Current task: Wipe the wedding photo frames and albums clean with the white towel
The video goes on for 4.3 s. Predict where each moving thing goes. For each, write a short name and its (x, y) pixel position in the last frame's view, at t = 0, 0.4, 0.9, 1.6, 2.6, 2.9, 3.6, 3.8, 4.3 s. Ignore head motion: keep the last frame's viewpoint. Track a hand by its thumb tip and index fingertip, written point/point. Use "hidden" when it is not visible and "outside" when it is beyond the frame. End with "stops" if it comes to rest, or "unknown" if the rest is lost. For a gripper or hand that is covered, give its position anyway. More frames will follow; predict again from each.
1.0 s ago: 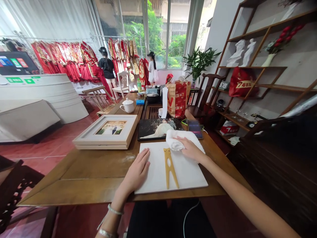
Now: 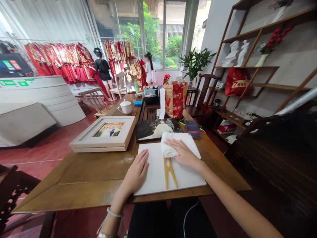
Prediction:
white towel: (179, 145) (182, 191) (175, 144) (173, 161) (191, 168) (184, 145) (200, 171) (187, 148) (194, 190)
right hand: (178, 157)/(164, 144) (205, 218)/(164, 204) (174, 155)/(161, 144) (180, 176)/(159, 162) (197, 187)/(173, 165) (184, 156)/(171, 144) (208, 191)/(181, 169) (189, 161)/(173, 147) (207, 217)/(172, 191)

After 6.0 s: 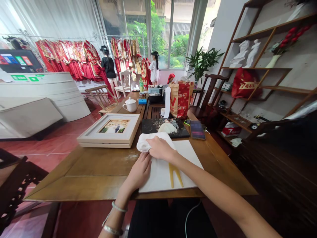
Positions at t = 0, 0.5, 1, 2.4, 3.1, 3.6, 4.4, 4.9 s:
white towel: (155, 142) (173, 170) (185, 146) (199, 193) (188, 163) (184, 153) (186, 171) (182, 176)
right hand: (153, 148)/(147, 146) (172, 193)/(154, 172) (185, 158)/(171, 144) (213, 215)/(182, 196) (194, 180)/(172, 164) (192, 166)/(173, 155) (195, 182)/(178, 166) (202, 198)/(171, 174)

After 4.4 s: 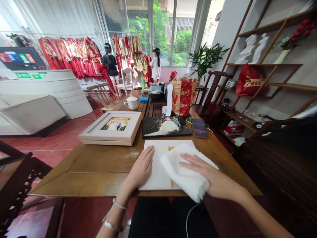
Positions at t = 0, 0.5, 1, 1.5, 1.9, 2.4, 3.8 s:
white towel: (188, 170) (184, 176) (179, 149) (193, 190) (187, 147) (202, 192) (177, 143)
right hand: (197, 182)/(180, 165) (204, 198)/(172, 173) (187, 158)/(177, 148) (211, 211)/(188, 184) (188, 160)/(178, 144) (222, 225)/(183, 187) (176, 154)/(164, 143)

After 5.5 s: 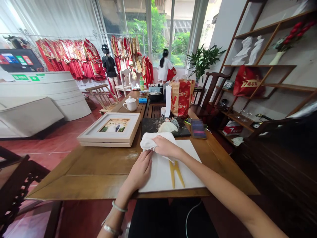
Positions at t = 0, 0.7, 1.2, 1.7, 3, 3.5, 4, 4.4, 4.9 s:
white towel: hidden (186, 144) (181, 186) (189, 146) (204, 179) (191, 148) (182, 191) (190, 150) (176, 176)

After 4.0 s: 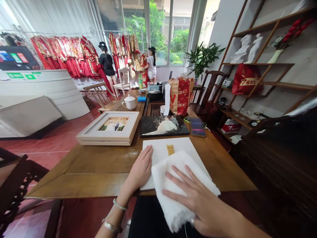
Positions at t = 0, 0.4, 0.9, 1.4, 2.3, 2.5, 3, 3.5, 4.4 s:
white towel: (182, 187) (190, 148) (176, 173) (189, 147) (190, 157) (184, 143) (182, 182) (189, 144) (190, 143)
right hand: (197, 212)/(163, 190) (189, 159)/(179, 145) (178, 197)/(156, 173) (189, 162)/(174, 146) (195, 174)/(174, 156) (182, 156)/(168, 141) (202, 209)/(166, 188) (190, 157)/(174, 142) (191, 156)/(175, 142)

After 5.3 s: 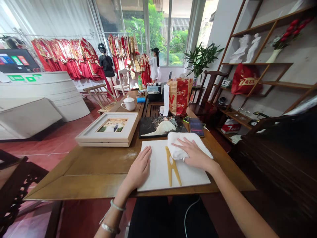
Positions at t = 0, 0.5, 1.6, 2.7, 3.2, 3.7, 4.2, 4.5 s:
white towel: (188, 147) (191, 184) (180, 190) (167, 163) (154, 142) (182, 141) (174, 169) (191, 165)
right hand: (188, 160)/(172, 145) (196, 209)/(166, 178) (170, 221)/(155, 185) (169, 173)/(158, 162) (149, 145)/(146, 145) (178, 145)/(170, 139) (173, 191)/(154, 170) (199, 184)/(174, 163)

